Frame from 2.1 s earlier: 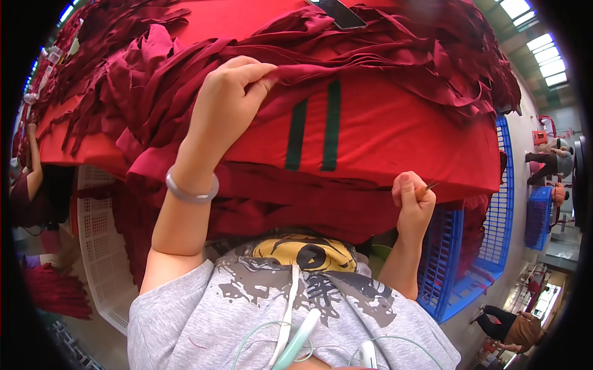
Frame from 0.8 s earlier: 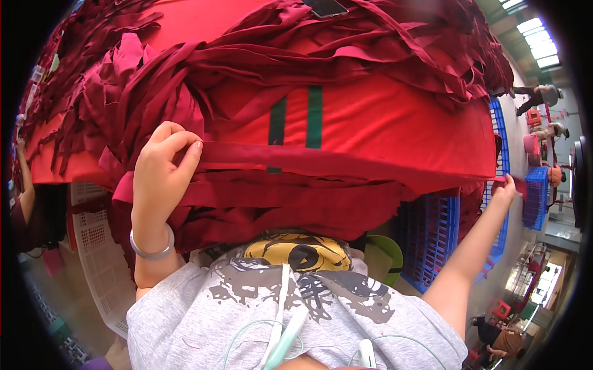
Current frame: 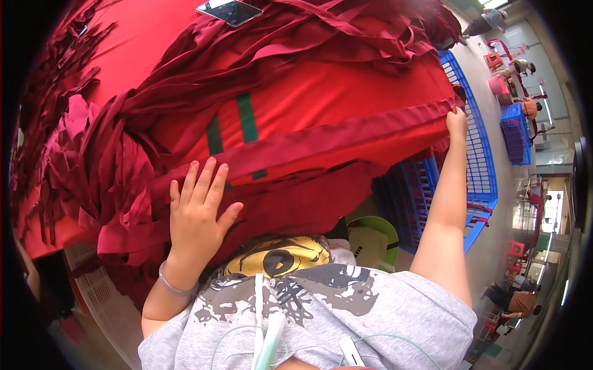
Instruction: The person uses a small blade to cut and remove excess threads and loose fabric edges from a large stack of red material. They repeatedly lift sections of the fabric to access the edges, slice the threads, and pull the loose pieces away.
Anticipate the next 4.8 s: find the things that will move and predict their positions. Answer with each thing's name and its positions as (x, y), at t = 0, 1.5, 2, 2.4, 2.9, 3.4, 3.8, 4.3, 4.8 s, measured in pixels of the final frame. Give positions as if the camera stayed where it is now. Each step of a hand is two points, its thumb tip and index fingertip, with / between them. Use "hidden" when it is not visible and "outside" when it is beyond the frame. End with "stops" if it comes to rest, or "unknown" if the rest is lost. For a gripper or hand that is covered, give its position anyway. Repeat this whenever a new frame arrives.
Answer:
orange-handled seam ripper: hidden (273, 151) (253, 162) (250, 167) (263, 154) (268, 155) (263, 152) (274, 149) (249, 151)
long crimson fabric strip: (292, 146) (268, 158) (266, 156) (266, 156) (262, 159) (263, 159) (263, 160) (265, 159) (253, 166)
left hand: (237, 204)/(222, 169) (255, 195)/(252, 164) (248, 194)/(238, 165) (247, 193)/(239, 166) (249, 195)/(245, 168) (250, 195)/(247, 167) (250, 196)/(247, 166) (252, 197)/(251, 167) (244, 193)/(236, 169)
right hand: (451, 110)/(451, 106) (273, 164)/(272, 144) (260, 179)/(256, 161) (260, 179)/(255, 160) (267, 170)/(263, 148) (269, 176)/(266, 154) (269, 171)/(264, 149) (276, 167)/(276, 143) (259, 151)/(254, 143)

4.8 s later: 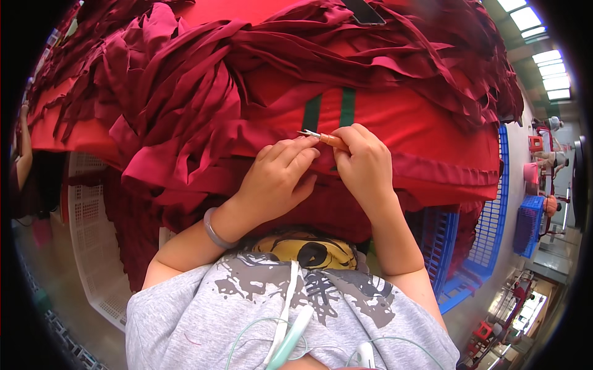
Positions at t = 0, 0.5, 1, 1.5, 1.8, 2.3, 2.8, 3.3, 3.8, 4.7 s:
orange-handled seam ripper: (329, 140) (369, 155) (395, 176) (376, 225) (387, 188) (473, 159) hidden hidden hidden hidden
long crimson fabric strip: (329, 155) (345, 172) (325, 182) hidden hidden hidden hidden hidden hidden hidden
long crimson fabric strip: (301, 94) (301, 94) (301, 94) (309, 89) (338, 133) (365, 159) (365, 144) (346, 156) (350, 154) (367, 156)
left hand: (309, 177)/(315, 151) (326, 173)/(320, 166) (253, 174)/(251, 164) (302, 102)/(299, 86) (298, 164)/(293, 151) (259, 173)/(243, 163) (235, 131)/(227, 126) (235, 145)/(232, 126) (222, 122)/(211, 122) (279, 176)/(281, 142)
right hand: (339, 144)/(338, 135) (361, 152)/(367, 151) (381, 179)/(390, 179) (348, 214)/(371, 222) (359, 182)/(357, 199) (482, 148)/(473, 121) (505, 189)/(504, 178) (497, 191)/(496, 186) (507, 180)/(503, 176) (473, 167)/(475, 163)

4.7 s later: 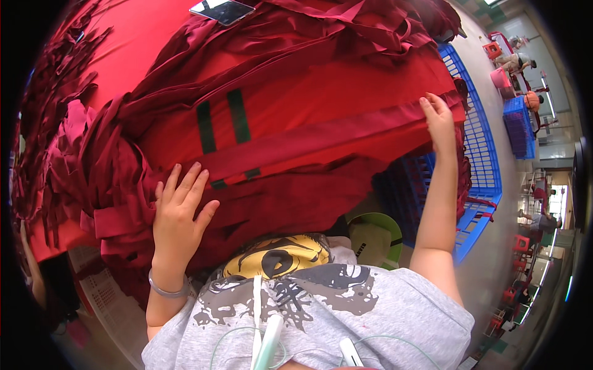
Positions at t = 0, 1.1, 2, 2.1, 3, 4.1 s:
orange-handled seam ripper: hidden (251, 161) (261, 146) (253, 156) (249, 164) (246, 167)
long crimson fabric strip: (287, 145) (253, 156) (249, 157) stops
left hand: (214, 203)/(202, 173) (244, 190)/(228, 158) (234, 193)/(234, 161) (234, 193)/(235, 162) (235, 194)/(239, 162) (233, 196)/(229, 163)
right hand: (421, 98)/(423, 92) (263, 184)/(250, 158) (262, 162)/(260, 135) (265, 176)/(253, 151) (264, 183)/(251, 164) (259, 184)/(246, 164)

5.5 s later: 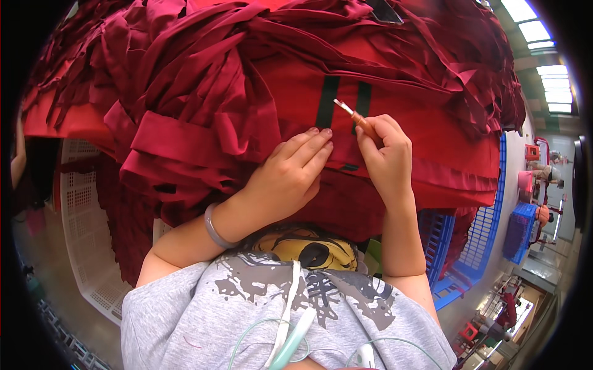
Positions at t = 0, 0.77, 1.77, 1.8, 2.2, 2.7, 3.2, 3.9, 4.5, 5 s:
orange-handled seam ripper: (359, 120) hidden hidden hidden hidden (409, 149) (457, 223) (512, 244) (503, 218) (504, 199)
long crimson fabric strip: (343, 151) (329, 176) hidden hidden hidden hidden hidden hidden hidden hidden
long crimson fabric strip: hidden hidden (381, 82) (381, 82) (391, 109) (345, 155) (416, 198) (370, 180) (353, 160) (335, 146)
left hand: (312, 173)/(330, 145) (120, 115)/(124, 135) (279, 66)/(275, 32) (326, 83)/(324, 47) (342, 122)/(344, 107) (318, 66)/(313, 69) (353, 203)/(352, 192) (259, 129)/(255, 121) (238, 116)/(225, 122) (233, 135)/(250, 112)
right hand: (359, 133)/(361, 126) (406, 156)/(418, 172) (427, 199)/(435, 222) (424, 199)/(433, 223) (413, 191)/(423, 217) (386, 143)/(368, 136) (484, 225)/(482, 163) (520, 241)/(517, 230) (499, 207)/(500, 208) (498, 190)/(497, 191)

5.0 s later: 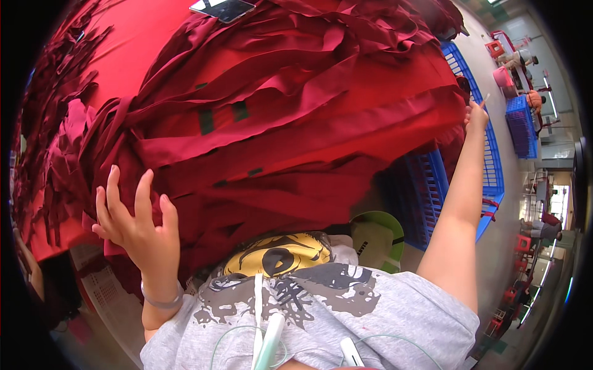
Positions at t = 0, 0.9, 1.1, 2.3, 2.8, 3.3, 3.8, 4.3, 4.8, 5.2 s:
orange-handled seam ripper: (482, 105) hidden hidden (263, 161) (260, 145) (252, 165) (252, 163) stops
long crimson fabric strip: (292, 143) (294, 139) (289, 142) (265, 149) (254, 155) stops
left hand: (151, 198)/(150, 177) (222, 203)/(214, 175) (226, 199)/(217, 173) (258, 196)/(243, 155) (257, 196)/(245, 155) (249, 194)/(236, 158) (250, 197)/(237, 158) (249, 197)/(236, 159) (249, 197)/(243, 161) unknown
right hand: (471, 100)/(471, 101) (459, 95)/(461, 95) (450, 75)/(450, 72) (274, 182)/(265, 158) (266, 157)/(265, 140) (265, 188)/(254, 164) (265, 181)/(252, 160) (260, 180)/(248, 160) (267, 176)/(258, 153) (264, 177)/(253, 156)

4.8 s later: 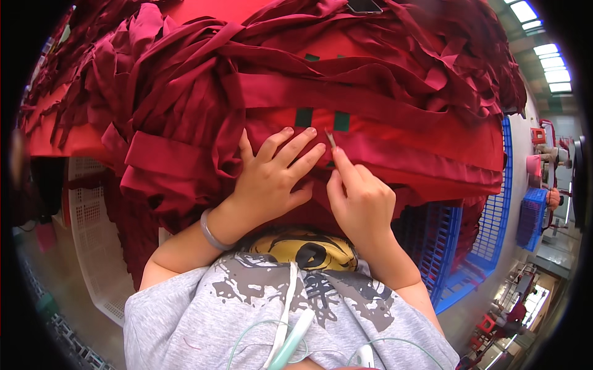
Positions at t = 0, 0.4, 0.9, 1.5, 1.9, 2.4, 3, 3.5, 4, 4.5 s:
orange-handled seam ripper: (335, 149) (330, 150) (345, 136) (322, 140) (398, 122) (458, 139) (503, 157) (422, 157) hidden hidden
long crimson fabric strip: (346, 146) (340, 146) (334, 145) (316, 155) (322, 203) hidden hidden hidden hidden hidden
long crimson fabric strip: (344, 98) (344, 98) (344, 98) (344, 98) (344, 98) (350, 102) (321, 133) (323, 156) (358, 176) (389, 171)
right hand: (339, 172)/(341, 148) (335, 172)/(335, 148) (343, 162)/(346, 134) (329, 145)/(327, 136) (397, 127)/(398, 122) (426, 122)/(424, 120) (515, 145)/(528, 138) (428, 148)/(401, 106) (532, 179)/(529, 169) (545, 207)/(543, 191)

